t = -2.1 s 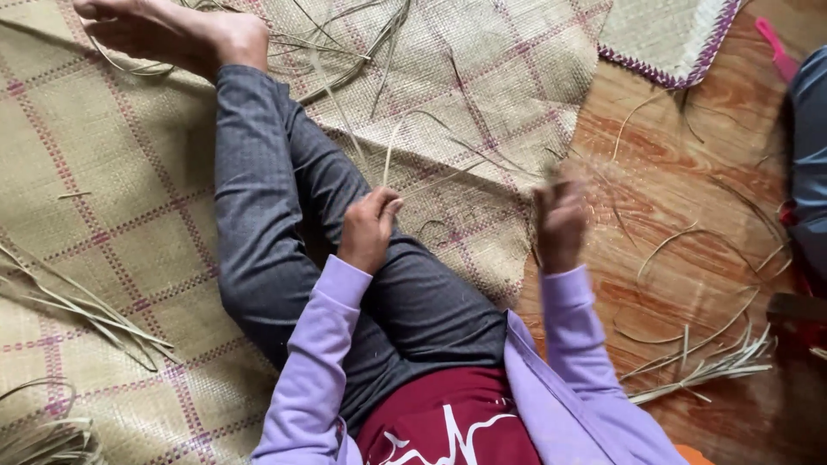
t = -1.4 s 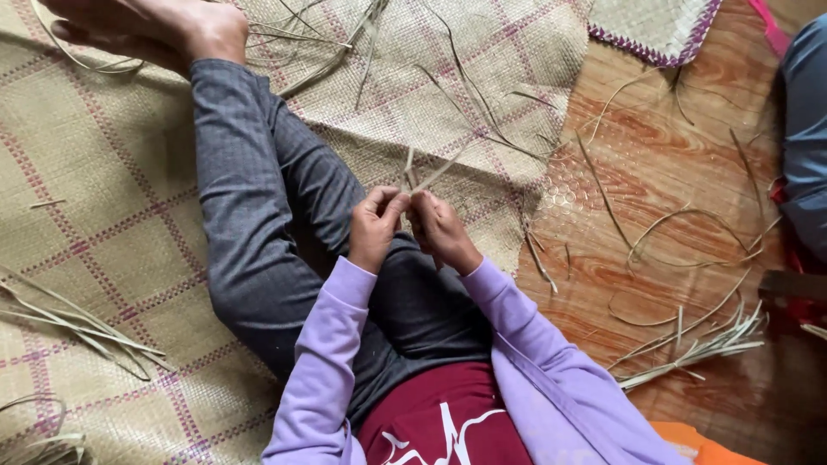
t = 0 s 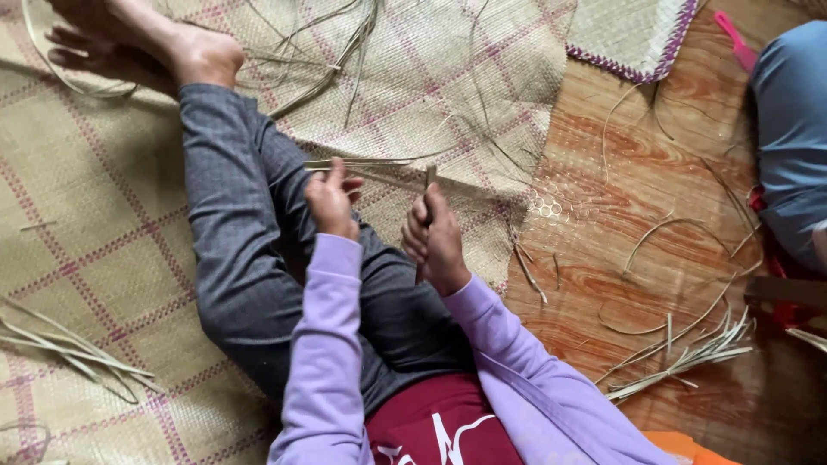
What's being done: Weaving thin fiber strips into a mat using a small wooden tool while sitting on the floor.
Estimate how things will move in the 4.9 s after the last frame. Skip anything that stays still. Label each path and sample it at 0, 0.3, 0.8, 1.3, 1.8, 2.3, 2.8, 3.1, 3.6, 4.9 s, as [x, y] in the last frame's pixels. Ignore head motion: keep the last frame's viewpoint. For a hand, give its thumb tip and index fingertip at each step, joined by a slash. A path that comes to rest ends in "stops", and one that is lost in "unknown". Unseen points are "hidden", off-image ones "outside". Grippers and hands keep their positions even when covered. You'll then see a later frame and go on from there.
small flat wooden tool: [425, 222] [453, 229] [415, 234] [393, 216] [409, 240] [408, 249] [385, 225] [394, 225] [398, 262] [367, 282]
long split fiber strip: [388, 161] [355, 176] [383, 199] [366, 203] [337, 190] [290, 201] [329, 212] [328, 195] [187, 184] [286, 182]
left hand: [332, 154]/[333, 172] [208, 135]/[214, 150] [173, 180]/[196, 184] [378, 194]/[382, 203] [322, 175]/[330, 187] [156, 167]/[169, 169] [369, 210]/[376, 225] [372, 198]/[379, 206] [209, 172]/[208, 180] [311, 173]/[313, 179]
right hand: [440, 181]/[426, 215] [473, 188]/[460, 227] [430, 196]/[420, 228] [397, 197]/[389, 230] [419, 210]/[411, 251] [421, 221]/[413, 261] [394, 213]/[387, 247] [396, 219]/[393, 258] [403, 260]/[417, 300] [371, 285]/[388, 323]

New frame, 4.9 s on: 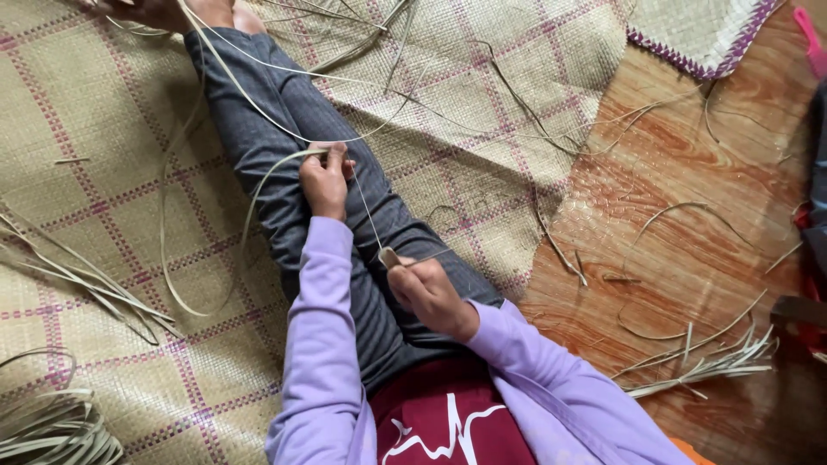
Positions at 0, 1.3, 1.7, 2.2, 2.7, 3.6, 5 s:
small flat wooden tool: [392, 265] [646, 176] [467, 194] [636, 178] [390, 173] [398, 174] [412, 189]
long split fiber strip: [317, 152] [350, 180] [381, 185] [350, 163] [372, 165] [373, 169] [366, 210]
left hand: [339, 144]/[341, 151] [331, 171]/[337, 181] [422, 186]/[423, 192] [315, 165]/[319, 159] [361, 162]/[367, 163] [350, 157]/[359, 168] [406, 186]/[410, 187]
right hand: [396, 269]/[408, 308] [625, 169]/[628, 175] [443, 197]/[448, 187] [623, 182]/[628, 184] [390, 172]/[382, 187] [407, 179]/[401, 215] [406, 188]/[402, 211]

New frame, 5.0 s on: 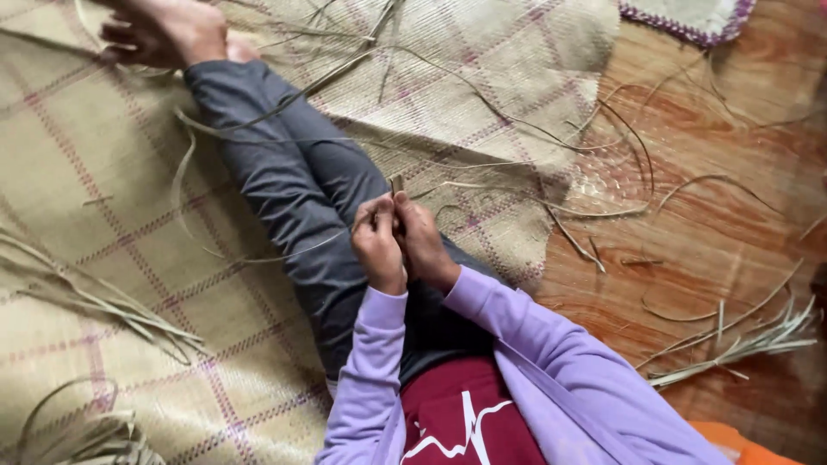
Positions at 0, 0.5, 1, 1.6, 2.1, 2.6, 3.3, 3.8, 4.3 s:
small flat wooden tool: [398, 200] [420, 228] [431, 225] [386, 218] [414, 264] [492, 283] [458, 247] [680, 205] [512, 244]
long split fiber strip: [355, 226] [319, 195] [298, 207] [341, 211] [264, 172] [297, 225] [395, 235] [318, 197] [371, 214]
left hand: [390, 198]/[395, 198] [312, 178]/[326, 190] [178, 205]/[191, 185] [369, 208]/[380, 216] [277, 167]/[274, 170] [178, 188]/[189, 185] [390, 237]/[403, 232] [307, 198]/[317, 202] [408, 224]/[410, 215]
right hand: [392, 200]/[391, 222] [428, 211]/[425, 254] [445, 187]/[440, 231] [393, 212]/[390, 247] [418, 267]/[437, 306] [510, 290]/[521, 318] [464, 246]/[461, 242] [672, 205]/[691, 197] [506, 252]/[495, 236]

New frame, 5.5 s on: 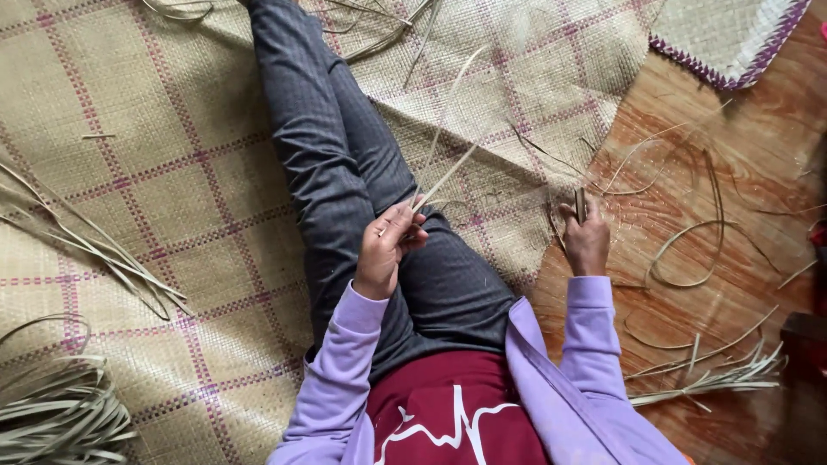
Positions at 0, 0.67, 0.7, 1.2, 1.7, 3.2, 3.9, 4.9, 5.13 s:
small flat wooden tool: [580, 213] [496, 187] [492, 187] [480, 207] [492, 209] [557, 140] [469, 202] [453, 208] [491, 190]
long split fiber strip: [433, 191] [467, 202] [463, 205] [468, 200] [470, 207] [408, 235] [428, 226] [392, 209] [366, 228]
left hand: [408, 209]/[419, 202] [432, 227]/[447, 226] [427, 224]/[446, 223] [431, 227]/[438, 216] [424, 223]/[422, 229] [333, 282]/[338, 296] [411, 242]/[392, 260] [434, 221]/[429, 219] [436, 217]/[431, 222]
right hand: [560, 209]/[572, 204] [474, 178]/[477, 188] [470, 179]/[475, 189] [458, 181]/[461, 175] [484, 187]/[473, 199] [543, 121]/[554, 155] [451, 180]/[468, 191] [433, 183]/[447, 201] [483, 173]/[478, 182]

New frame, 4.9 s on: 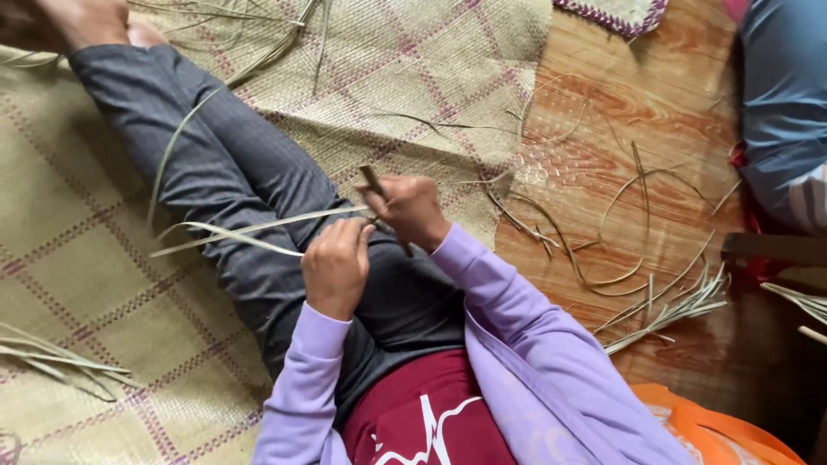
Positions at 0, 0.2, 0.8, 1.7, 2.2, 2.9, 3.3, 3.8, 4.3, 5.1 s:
small flat wooden tool: [386, 211] [421, 185] [411, 220] [395, 206] [388, 218] [388, 215] [388, 212] [384, 213] [389, 236] [397, 228]
long split fiber strip: [323, 226] [301, 252] [312, 244] [304, 247] [294, 248] [301, 253] [307, 255] [306, 252] [349, 231] [305, 250]
left hand: [370, 229]/[365, 228] [372, 224]/[369, 229] [380, 218]/[378, 223] [363, 217]/[367, 226] [365, 198]/[363, 192] [366, 192]/[368, 190] [367, 184]/[368, 182] [358, 173]/[362, 174] [325, 118]/[333, 124] [374, 204]/[368, 200]
right hand: [360, 190]/[379, 205] [409, 170]/[406, 179] [390, 192]/[382, 192] [368, 191]/[374, 204] [369, 200]/[366, 210] [370, 201]/[368, 210] [369, 200]/[367, 212] [366, 208]/[367, 223] [368, 233]/[373, 251] [375, 200]/[371, 196]

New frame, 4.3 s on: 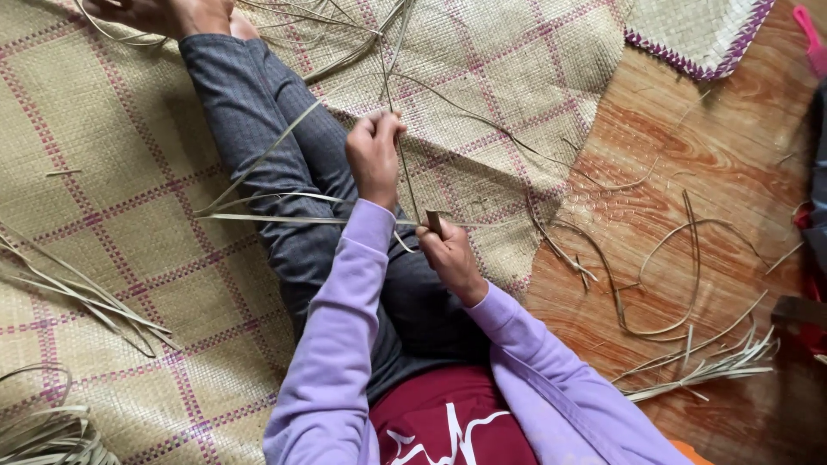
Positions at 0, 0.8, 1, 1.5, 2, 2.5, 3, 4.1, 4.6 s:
small flat wooden tool: [437, 235] [445, 229] [444, 228] [458, 184] [517, 125] [682, 76] [449, 196] [576, 134] [444, 207]
long split fiber strip: [401, 223] [356, 236] [360, 235] [365, 245] [365, 254] [363, 225] [378, 222] [402, 232] [377, 228]
left hand: [398, 116]/[403, 123] [428, 202]/[422, 198] [429, 203]/[420, 215] [425, 230]/[421, 238] [416, 248]/[416, 255] [420, 218]/[414, 224] [433, 216]/[430, 217] [406, 237]/[407, 241] [438, 228]/[433, 230]
right hand: [418, 229]/[419, 247] [428, 199]/[425, 195] [435, 194]/[425, 193] [458, 149]/[451, 147] [528, 90]/[521, 88] [709, 32]/[690, 25] [432, 177]/[442, 193] [577, 103]/[574, 133] [428, 181]/[444, 207]

